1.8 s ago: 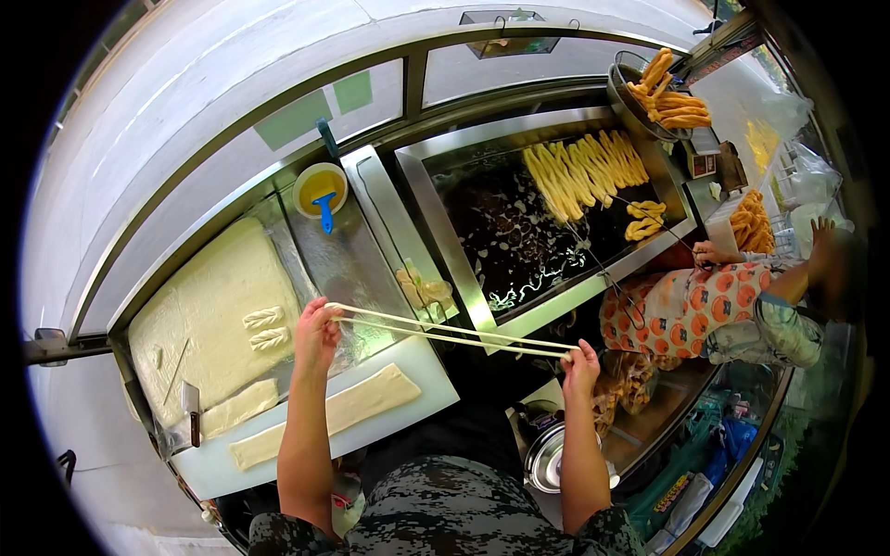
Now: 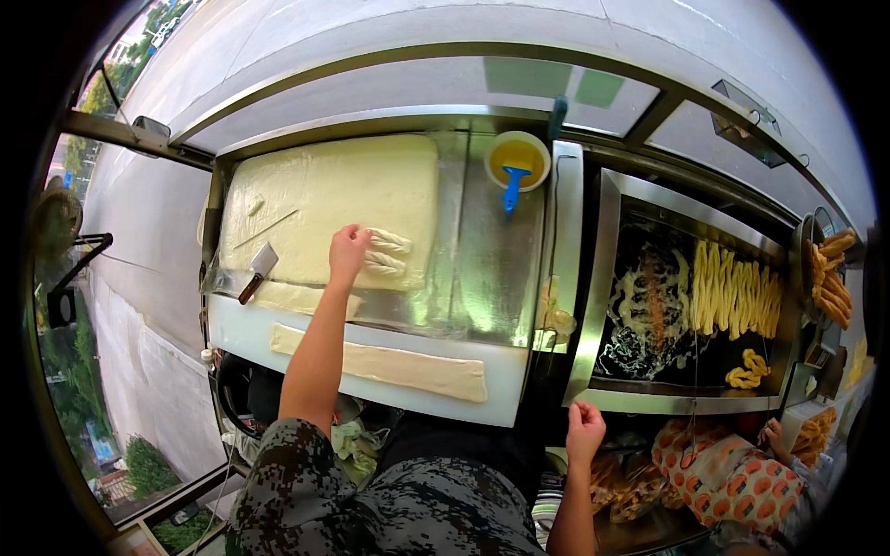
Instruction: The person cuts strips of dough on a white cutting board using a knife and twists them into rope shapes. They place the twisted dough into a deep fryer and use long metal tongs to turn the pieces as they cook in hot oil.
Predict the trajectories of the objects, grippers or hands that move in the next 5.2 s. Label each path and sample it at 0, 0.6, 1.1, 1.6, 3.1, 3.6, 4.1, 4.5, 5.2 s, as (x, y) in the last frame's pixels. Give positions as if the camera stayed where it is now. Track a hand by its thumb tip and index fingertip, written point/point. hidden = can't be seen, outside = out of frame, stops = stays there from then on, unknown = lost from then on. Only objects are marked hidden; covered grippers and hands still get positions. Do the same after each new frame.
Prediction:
twisted dough loop: (389, 242) (433, 294) (499, 360) (510, 368) (637, 299) (629, 303) stops
twisted dough loop: (385, 263) (385, 263) (385, 263) (385, 263) (385, 263) (393, 265) (420, 311) (445, 340) (474, 349)
left hand: (377, 231)/(372, 230) (425, 293)/(432, 279) (465, 343)/(468, 333) (424, 275)/(421, 264) (638, 249)/(641, 243) (374, 255)/(371, 257) (404, 308)/(408, 285) (419, 331)/(427, 317) (366, 297)/(370, 288)
right hand: (575, 405)/(577, 402) (469, 320)/(482, 298) (540, 370)/(547, 359) (600, 449)/(607, 442) (623, 367)/(630, 364) (547, 395)/(549, 391) (442, 323)/(445, 305) (466, 349)/(470, 339) (600, 399)/(610, 392)

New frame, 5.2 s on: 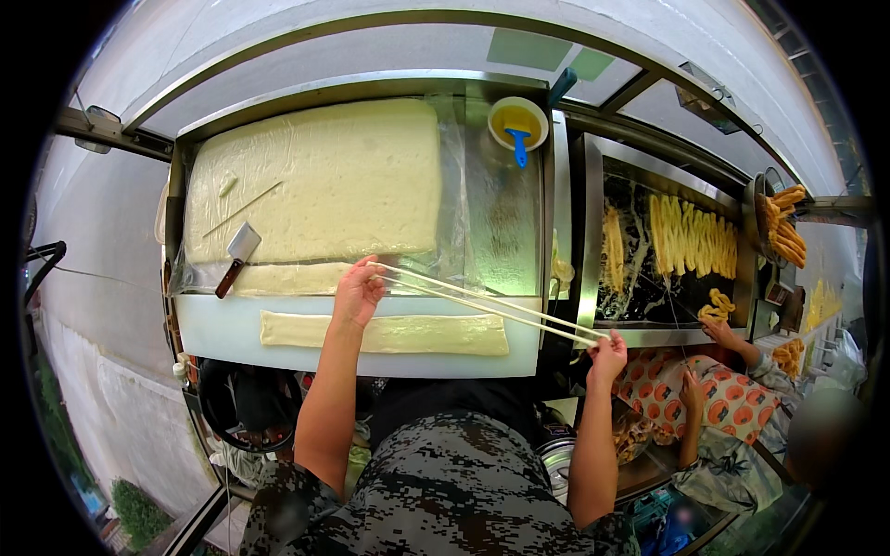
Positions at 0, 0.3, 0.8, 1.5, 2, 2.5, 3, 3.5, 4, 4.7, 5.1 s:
cleaver with brown handle: (239, 254) (239, 254) (239, 254) (239, 254) (239, 254) (239, 254) (244, 252) (524, 352) (526, 340) (498, 323) (491, 344)
twisted dough loop: (487, 304) (500, 316) (603, 265) (593, 255) (605, 245) (607, 259) (607, 259) (607, 259) (607, 259) hidden hidden
left hand: (370, 265)/(371, 255) (395, 254)/(395, 246) (531, 148)/(527, 145) (599, 187)/(600, 183) (613, 212)/(612, 207) (287, 271)/(274, 255) (240, 287)/(237, 274) (439, 365)/(441, 318) (442, 353)/(445, 304) stops
right hand: (601, 339)/(608, 331) (600, 366)/(605, 357) (673, 385)/(677, 371) (604, 312)/(607, 309) (594, 306)/(597, 303) (475, 351)/(504, 317) (437, 349)/(451, 338) (508, 354)/(505, 357) (519, 347)/(529, 344) (499, 339)/(504, 339) (490, 357)/(498, 357)

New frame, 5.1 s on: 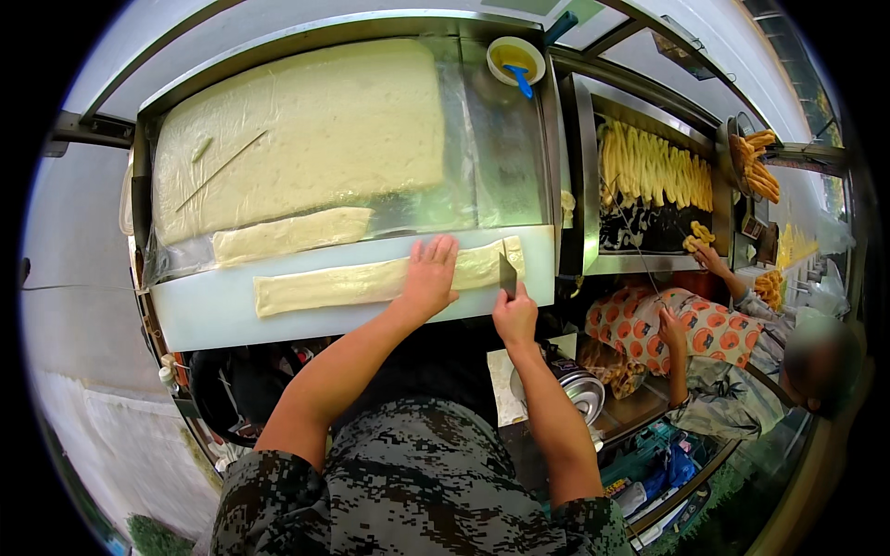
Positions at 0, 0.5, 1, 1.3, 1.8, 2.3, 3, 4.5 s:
cleaver with brown handle: (508, 277) (503, 287) (478, 256) (472, 281) (467, 287) (441, 261) (421, 278) (433, 322)
left hand: (454, 294)/(455, 242) (450, 294)/(449, 242) (434, 293)/(431, 244) (435, 293)/(430, 242) (419, 295)/(413, 244) (403, 297)/(396, 248) (385, 299)/(374, 249) (379, 299)/(363, 251)
right hand: (504, 291)/(511, 292) (502, 300)/(508, 296) (483, 279)/(486, 275) (471, 295)/(478, 290) (468, 302)/(473, 297) (446, 283)/(453, 278) (428, 293)/(434, 287) (438, 336)/(443, 333)

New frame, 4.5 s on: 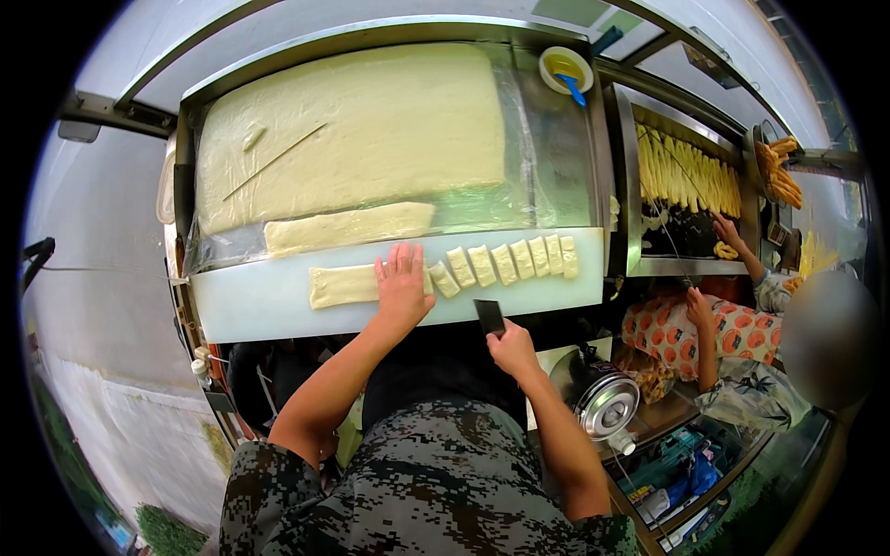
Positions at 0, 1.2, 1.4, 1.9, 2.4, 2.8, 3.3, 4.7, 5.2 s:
cleaver with brown handle: (489, 318) (583, 320) (585, 319) (585, 295) (573, 282) (563, 258) (581, 330) (560, 295) (541, 277)
small cut dough piece: (553, 254) (558, 256) (566, 273) (569, 274) (571, 274) (565, 259) (573, 263) stops
small cut dough piece: (523, 259) (523, 259) (523, 259) (523, 259) (523, 259) (523, 259) (523, 259) (542, 277) (538, 273)
left hand: (435, 295)/(422, 247) (556, 246)/(551, 236) (565, 262)/(560, 254) (564, 251)/(563, 247) (565, 250)/(559, 244) (560, 239)/(556, 238) (506, 257)/(499, 251) (540, 259)/(538, 253) (533, 250)/(527, 248)
right hand: (492, 333)/(496, 330) (574, 328)/(573, 329) (575, 326)/(575, 328) (580, 300)/(584, 301) (573, 291)/(578, 295) (570, 279)/(570, 278) (570, 333)/(571, 335) (556, 301)/(561, 304) (545, 292)/(549, 291)

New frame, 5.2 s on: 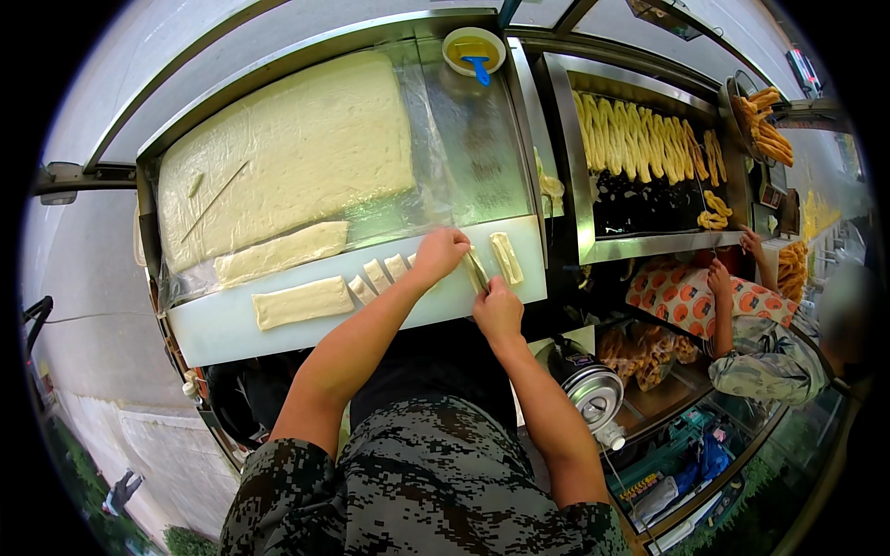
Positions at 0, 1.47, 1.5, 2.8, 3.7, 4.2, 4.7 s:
cleaver with brown handle: (480, 275) (498, 310) (499, 311) (444, 269) (481, 319) stops
small cut dough piece: (377, 275) (377, 275) (377, 275) (377, 275) (377, 275) (380, 283) (396, 290)
left hand: (467, 247)/(463, 246) (438, 278)/(435, 270) (441, 280)/(440, 272) (433, 248)/(431, 247) (365, 289)/(358, 284) (394, 293)/(385, 288) (396, 285)/(392, 279)
right hand: (485, 290)/(490, 289) (489, 313)/(490, 316) (489, 313)/(491, 316) (456, 289)/(460, 288) (475, 320)/(479, 323) (476, 321)/(478, 325) (469, 320)/(474, 319)

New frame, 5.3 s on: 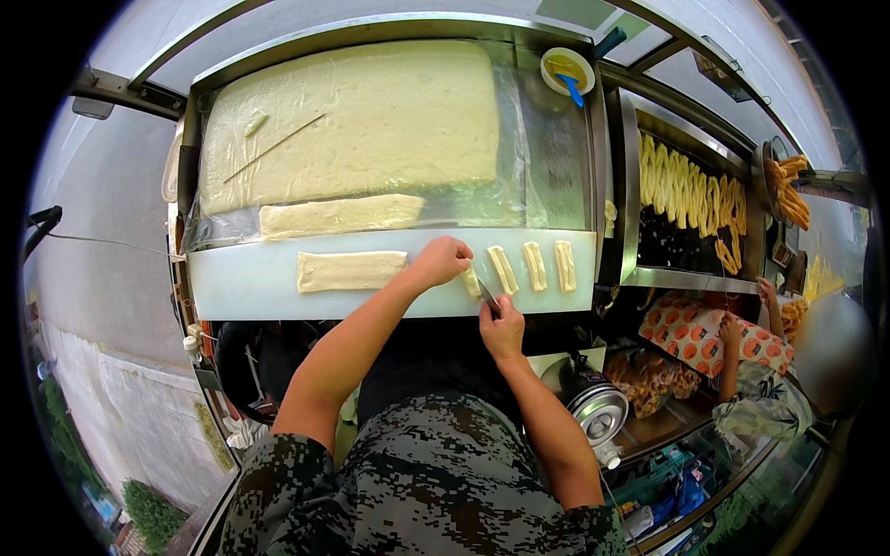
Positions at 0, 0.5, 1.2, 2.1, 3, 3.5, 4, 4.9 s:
cleaver with brown handle: (488, 296) (476, 284) (518, 298) (306, 142) stops
small cut dough piece: (565, 265) (565, 265) (565, 265) (568, 268) (602, 274) (584, 254) (566, 247) (465, 131)
left hand: (466, 262)/(467, 256) (464, 256)/(461, 252) (463, 294)/(465, 266) (555, 250)/(548, 235) (584, 277)/(596, 253) (568, 241)/(566, 222) (552, 250)/(555, 229) (432, 125)/(424, 121)
right hand: (486, 301)/(492, 304) (482, 298)/(487, 299) (500, 297)/(492, 299) (573, 299)/(573, 297) (604, 277)/(596, 270) (594, 269)/(589, 260) (574, 240)/(561, 238) (496, 136)/(506, 134)

